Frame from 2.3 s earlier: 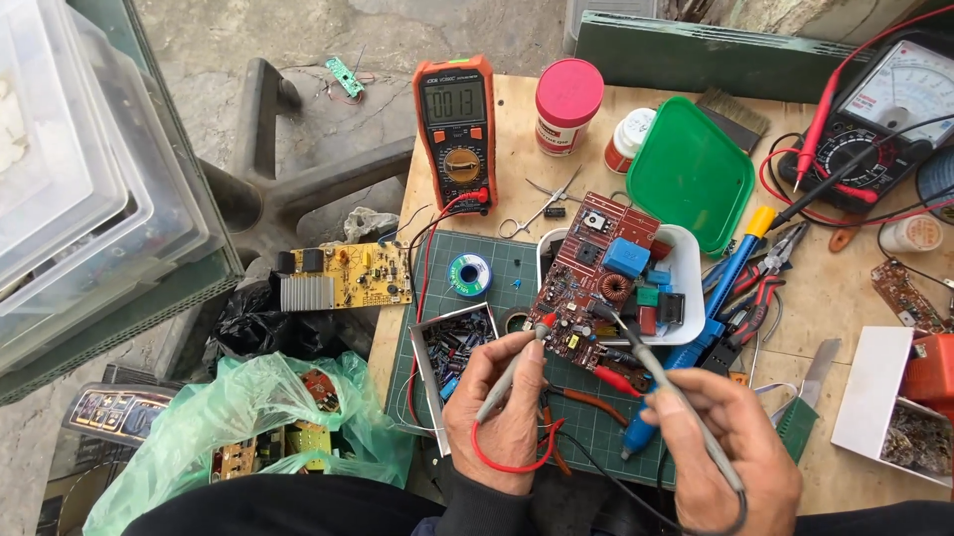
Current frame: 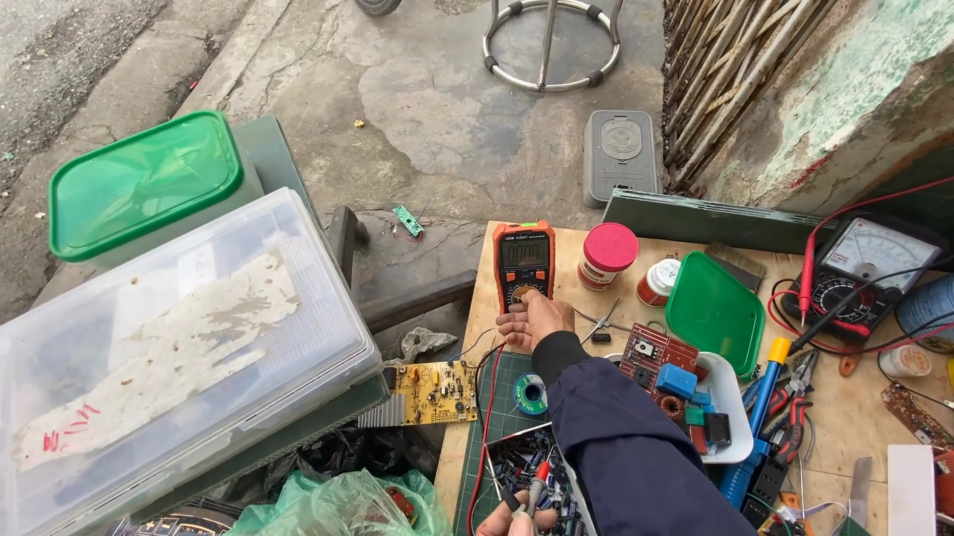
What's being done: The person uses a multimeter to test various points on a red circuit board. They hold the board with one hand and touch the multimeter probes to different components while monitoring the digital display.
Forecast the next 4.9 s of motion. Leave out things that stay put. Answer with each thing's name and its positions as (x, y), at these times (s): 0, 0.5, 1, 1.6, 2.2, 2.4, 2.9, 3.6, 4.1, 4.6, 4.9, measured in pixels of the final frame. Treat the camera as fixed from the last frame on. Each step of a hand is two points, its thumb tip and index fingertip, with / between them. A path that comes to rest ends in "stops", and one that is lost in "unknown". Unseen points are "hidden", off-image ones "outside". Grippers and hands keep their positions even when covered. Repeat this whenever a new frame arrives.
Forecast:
grey test probe with red lead: hidden hidden hidden (544, 524) (548, 514) (561, 524) (597, 487) (600, 470) stops
grey test probe with black lead: hidden hidden hidden outside outside outside (721, 475) (707, 466) (701, 466) stops
right hand: (517, 299)/(507, 313) (517, 309)/(524, 312) (538, 318)/(524, 334) outside/(635, 480) outside/(721, 515) outside/(690, 508) (702, 469)/(688, 451) (689, 461)/(678, 448) (684, 461)/(676, 447) (681, 460)/(672, 444) (677, 468)/(669, 443)

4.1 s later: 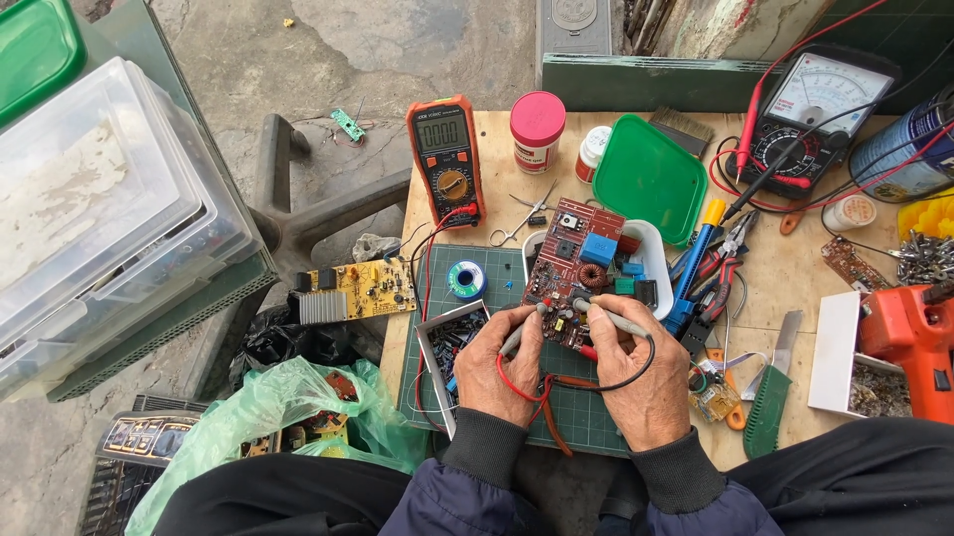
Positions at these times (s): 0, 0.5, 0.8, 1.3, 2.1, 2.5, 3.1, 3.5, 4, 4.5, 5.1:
right hand: (594, 315)/(592, 305) (592, 314)/(588, 303) (588, 322)/(586, 302) (580, 324)/(582, 304) (579, 324)/(581, 304) (578, 324)/(580, 303) (578, 328)/(579, 307) (582, 332)/(582, 304) (585, 326)/(583, 303) stops

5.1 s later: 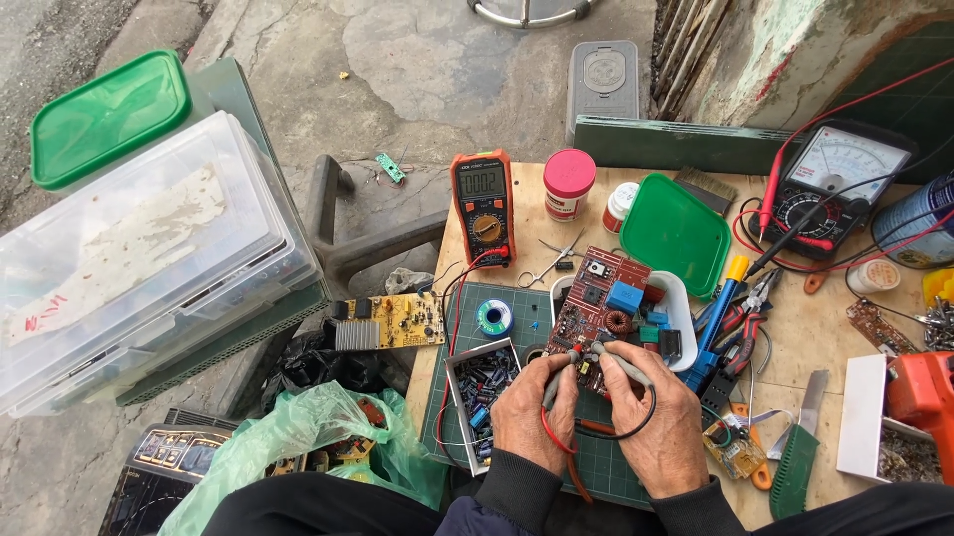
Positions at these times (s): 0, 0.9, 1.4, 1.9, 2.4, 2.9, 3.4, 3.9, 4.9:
grey test probe with red lead: (555, 383) (556, 382) (548, 385) (479, 404) (502, 410) (504, 411) (509, 411) (514, 406) (515, 401)
grey test probe with black lead: (623, 365) (624, 365) (630, 367) (639, 393) (599, 407) (597, 400) (596, 398) (591, 397) (591, 388)
left hand: (571, 374)/(570, 360) (569, 368)/(574, 361) (564, 371)/(566, 363) (496, 388)/(501, 380) (518, 395)/(521, 388) (520, 395)/(523, 389) (525, 396)/(526, 389) (528, 393)/(528, 389) (528, 385)/(529, 385)
right hand: (605, 368)/(603, 347) (607, 364)/(607, 346) (611, 366)/(609, 348) (616, 390)/(617, 373) (580, 407)/(579, 385) (578, 400)/(577, 381) (578, 401)/(576, 378) (573, 402)/(572, 376) (575, 391)/(570, 373)

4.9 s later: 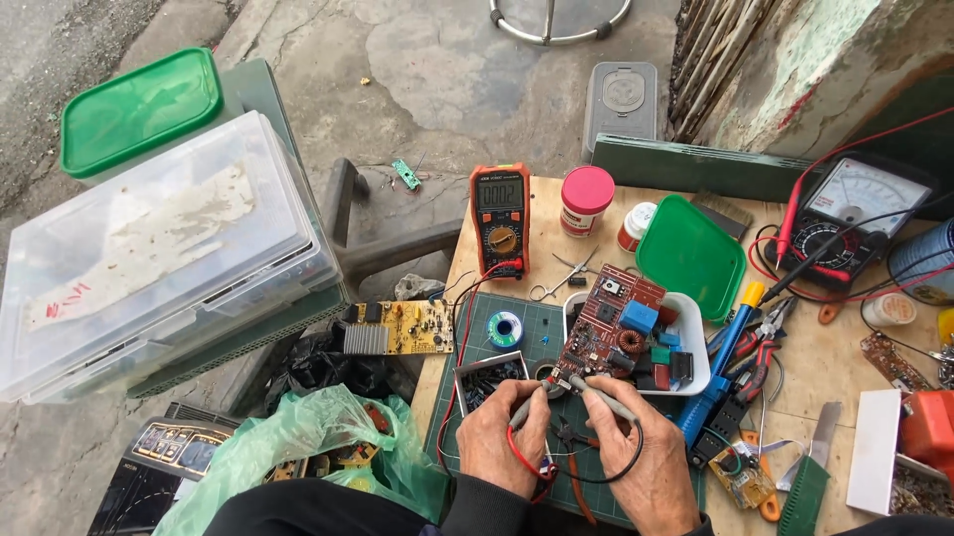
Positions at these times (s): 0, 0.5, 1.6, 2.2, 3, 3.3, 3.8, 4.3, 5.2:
grey test probe with black lead: (604, 399) (605, 399) (605, 399) (616, 406) (625, 433) (624, 431) (624, 431) (623, 431) (615, 424)
left hand: (540, 392)/(541, 393) (541, 392)/(542, 393) (542, 393)/(543, 393) (540, 398)/(540, 397) (540, 413)/(544, 408) (541, 413)/(544, 408) (547, 415)/(550, 407) stops
right hand: (588, 401)/(582, 383) (587, 402)/(584, 383) (587, 402)/(583, 383) (597, 414)/(595, 385) (606, 433)/(603, 410) (605, 433)/(602, 407) (604, 433)/(602, 407) (604, 434)/(603, 407) (597, 428)/(595, 404)

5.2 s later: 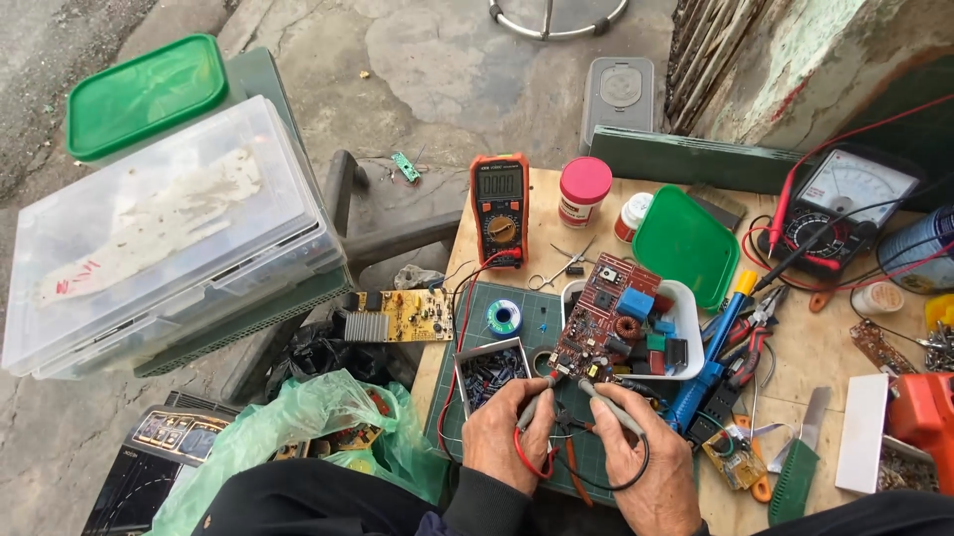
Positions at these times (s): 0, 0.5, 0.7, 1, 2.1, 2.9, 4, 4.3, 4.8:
grey test probe with black lead: (611, 406) (612, 407) (613, 405) (615, 403) (613, 404) (613, 402) (609, 402) (647, 396) (728, 388)
right hand: (594, 410)/(592, 388) (594, 411)/(593, 386) (595, 411)/(595, 383) (598, 409)/(596, 384) (595, 411)/(594, 383) (594, 411)/(594, 381) (593, 403)/(593, 382) (629, 394)/(628, 372) (705, 391)/(699, 371)

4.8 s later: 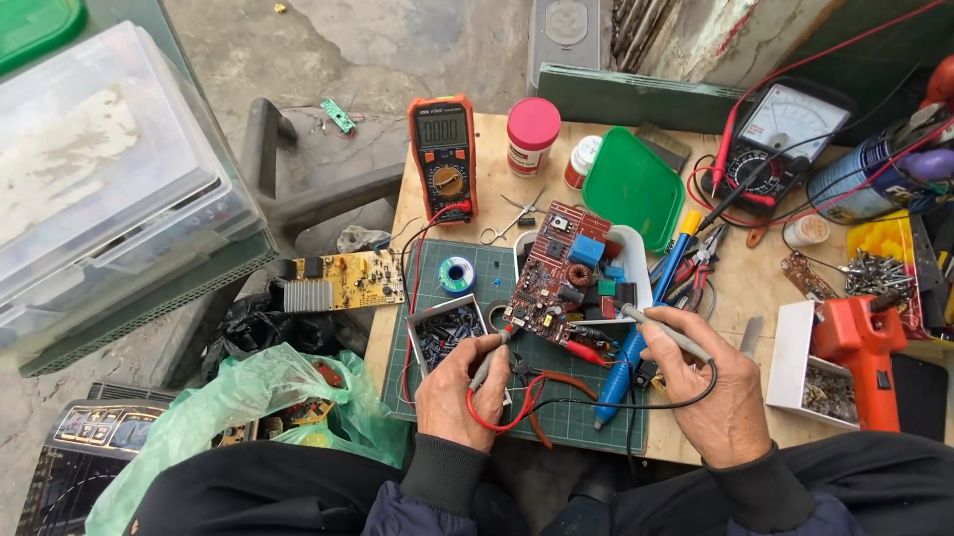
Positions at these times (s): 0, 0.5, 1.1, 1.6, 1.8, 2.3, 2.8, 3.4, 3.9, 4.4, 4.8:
grey test probe with red lead: (486, 363) (527, 386) (536, 385) stops
grey test probe with black lead: (668, 332) (651, 298) (641, 287) (633, 263) (621, 265) (607, 269) (600, 268) stops
left hand: (501, 354)/(502, 344) (546, 377)/(544, 355) (556, 378)/(552, 352) stops
right hand: (647, 337)/(641, 317) (637, 306)/(634, 278) (624, 291)/(622, 264) (617, 268)/(610, 242) (608, 268)/(602, 256) (594, 271)/(590, 262) (587, 272)/(586, 261) stops

